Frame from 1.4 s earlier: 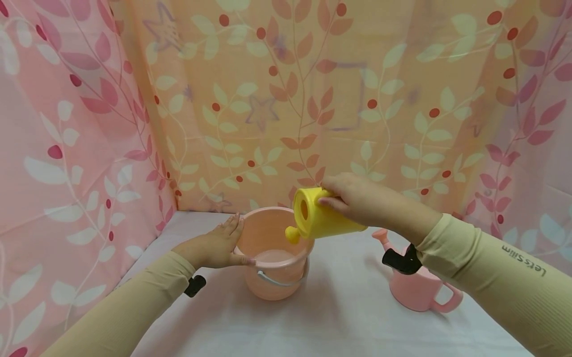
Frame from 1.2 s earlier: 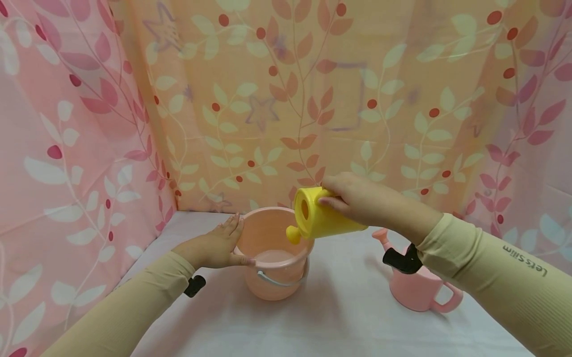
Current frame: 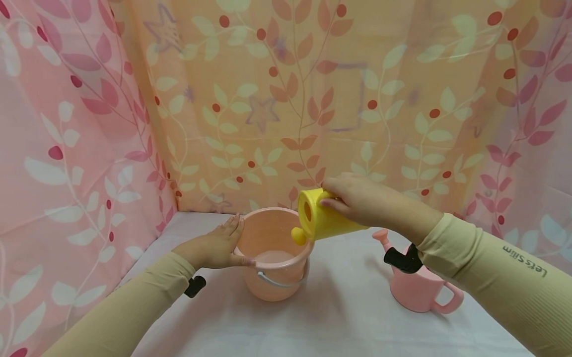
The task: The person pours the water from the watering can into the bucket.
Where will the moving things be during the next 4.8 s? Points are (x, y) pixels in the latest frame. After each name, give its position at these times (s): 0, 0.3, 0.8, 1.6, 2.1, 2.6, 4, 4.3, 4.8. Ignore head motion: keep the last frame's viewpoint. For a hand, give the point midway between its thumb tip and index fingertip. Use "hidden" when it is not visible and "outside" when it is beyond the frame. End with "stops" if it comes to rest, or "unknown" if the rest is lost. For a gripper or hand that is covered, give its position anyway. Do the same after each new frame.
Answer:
yellow watering can: (331, 217) (329, 216) (325, 211) (320, 209) (320, 208) (320, 208) (353, 210) (357, 216) (364, 227)
right hand: (325, 206) (325, 207) (325, 205) (323, 206) (324, 206) (324, 206) (363, 193) (371, 200) (390, 215)

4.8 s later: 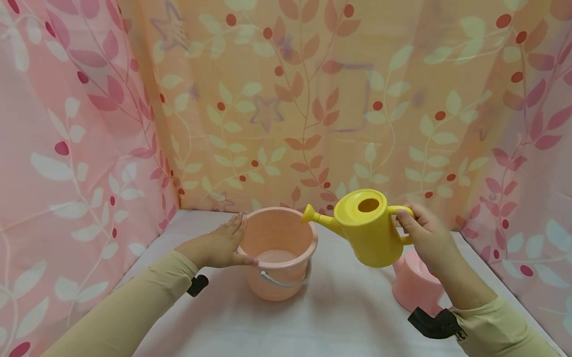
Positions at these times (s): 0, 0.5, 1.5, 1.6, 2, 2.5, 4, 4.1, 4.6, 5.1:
yellow watering can: (369, 228) (389, 254) (382, 298) (382, 298) (380, 298) (371, 296) stops
right hand: (395, 216) (424, 251) (416, 298) (415, 299) (408, 298) (401, 305) (469, 283) (470, 286) (461, 292) (453, 301)

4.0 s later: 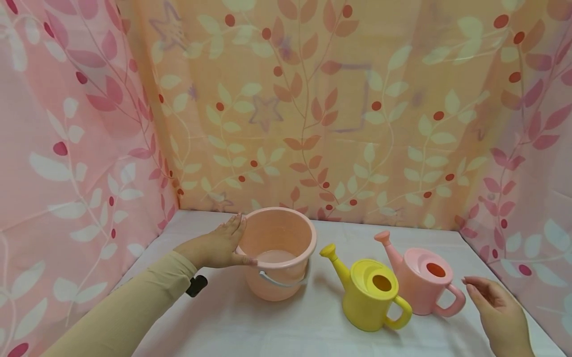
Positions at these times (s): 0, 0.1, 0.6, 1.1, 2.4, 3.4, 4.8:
pink watering can: (422, 282) (422, 282) (423, 282) (423, 282) (427, 283) (431, 244) (383, 221)
right hand: (468, 283) (468, 285) (460, 292) (451, 301) (458, 292) (466, 254) (415, 215)

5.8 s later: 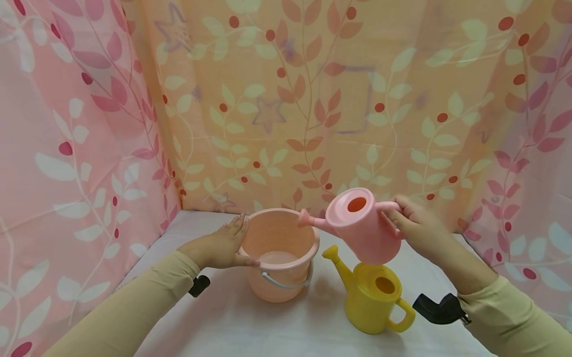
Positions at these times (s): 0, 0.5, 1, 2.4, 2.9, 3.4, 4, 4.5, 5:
pink watering can: (364, 226) (358, 227) (354, 226) stops
right hand: (382, 216) (375, 214) (369, 214) stops

